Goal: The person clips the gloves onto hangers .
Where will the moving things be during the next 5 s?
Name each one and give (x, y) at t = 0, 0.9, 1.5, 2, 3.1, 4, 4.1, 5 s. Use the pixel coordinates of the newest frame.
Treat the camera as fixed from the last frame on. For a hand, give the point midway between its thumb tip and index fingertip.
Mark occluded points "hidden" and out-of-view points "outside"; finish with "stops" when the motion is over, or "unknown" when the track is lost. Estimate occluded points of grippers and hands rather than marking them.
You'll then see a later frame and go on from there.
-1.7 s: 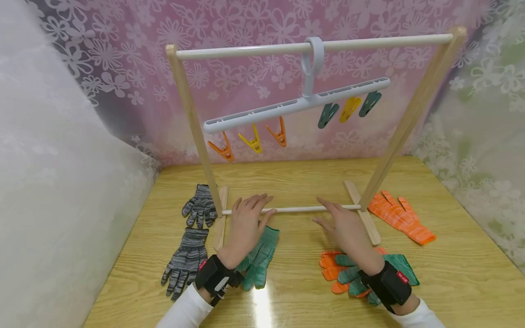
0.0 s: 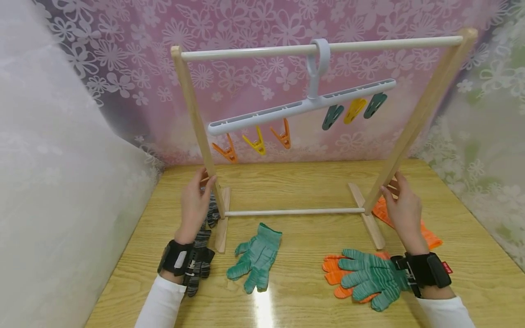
wooden rack with white rails: (301, 49) (300, 49) (300, 46) (300, 44) (299, 41) (297, 38) stops
pale blue hanger with colored clips: (313, 104) (312, 103) (311, 99) (308, 95) (307, 91) (306, 88) stops
left hand: (218, 172) (220, 171) (220, 167) (220, 163) (222, 158) (224, 154) stops
right hand: (388, 179) (385, 181) (383, 177) (381, 174) (377, 168) (375, 163) (374, 163) (372, 159)

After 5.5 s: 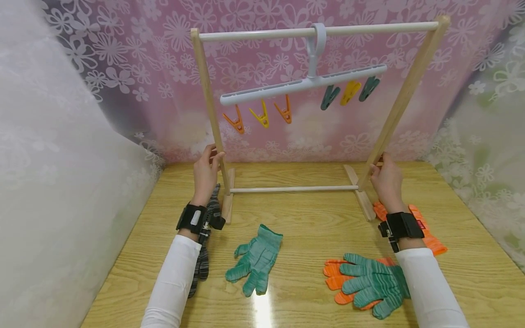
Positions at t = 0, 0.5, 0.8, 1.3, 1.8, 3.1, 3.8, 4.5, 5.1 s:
left hand: (227, 149) (227, 148) (227, 148) (227, 149) (225, 150) (214, 147) (203, 169) (204, 206) (205, 237)
right hand: (378, 160) (377, 161) (377, 161) (377, 158) (381, 159) (329, 135) (245, 130) (234, 118) (228, 116)

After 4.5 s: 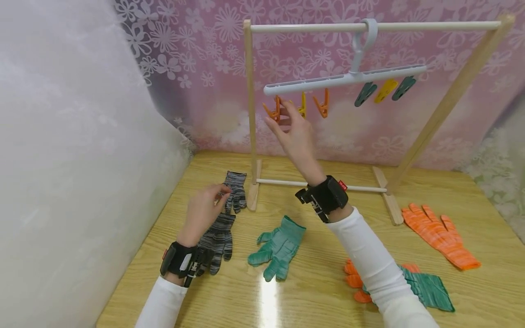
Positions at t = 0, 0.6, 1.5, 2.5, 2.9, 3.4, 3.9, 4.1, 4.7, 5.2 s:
gray striped glove: (217, 241) (222, 245) (234, 251) (233, 246) (235, 242) (240, 229) (255, 200) (261, 190) (273, 175) (275, 168)
left hand: (235, 193) (233, 223) (250, 229) (242, 224) (245, 215) (251, 202) (259, 179) (263, 169) (272, 154) (272, 142)

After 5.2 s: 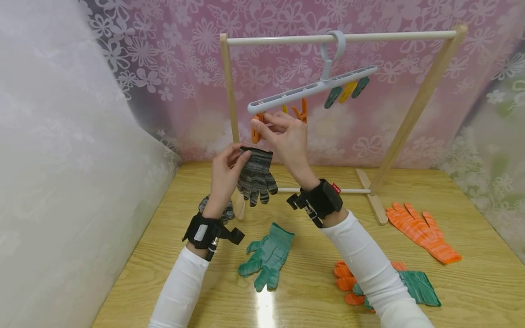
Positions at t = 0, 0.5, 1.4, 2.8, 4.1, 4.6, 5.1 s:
gray striped glove: (257, 175) (258, 171) (261, 167) (263, 167) (271, 169) (282, 172) (282, 172)
left hand: (254, 150) (255, 144) (255, 137) (256, 143) (257, 150) (259, 155) (245, 164)
right hand: (260, 118) (263, 119) (263, 119) (265, 129) (290, 121) stops

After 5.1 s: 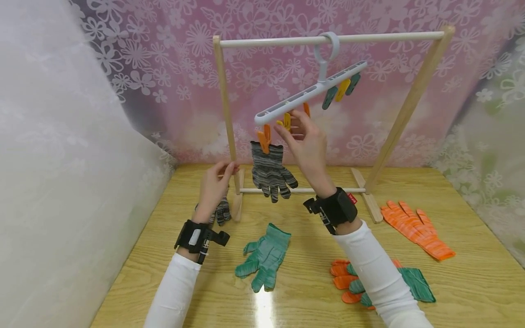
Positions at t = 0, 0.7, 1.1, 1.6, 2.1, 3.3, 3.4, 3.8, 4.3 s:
gray striped glove: (220, 209) (220, 203) (219, 202) (218, 211) (216, 224) (215, 247) (215, 247) (215, 245) (216, 240)
left hand: (241, 164) (232, 194) (229, 201) (230, 209) (229, 222) (213, 215) (214, 217) (218, 225) (219, 214)

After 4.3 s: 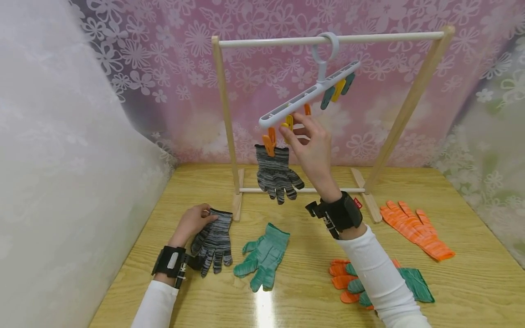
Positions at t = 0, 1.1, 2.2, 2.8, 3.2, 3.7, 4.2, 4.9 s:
gray striped glove: (214, 240) (227, 213) (251, 185) (264, 181) (292, 169) (296, 166) stops
left hand: (218, 214) (237, 189) (263, 159) (268, 154) (270, 156) (281, 148) (284, 144) (282, 137)

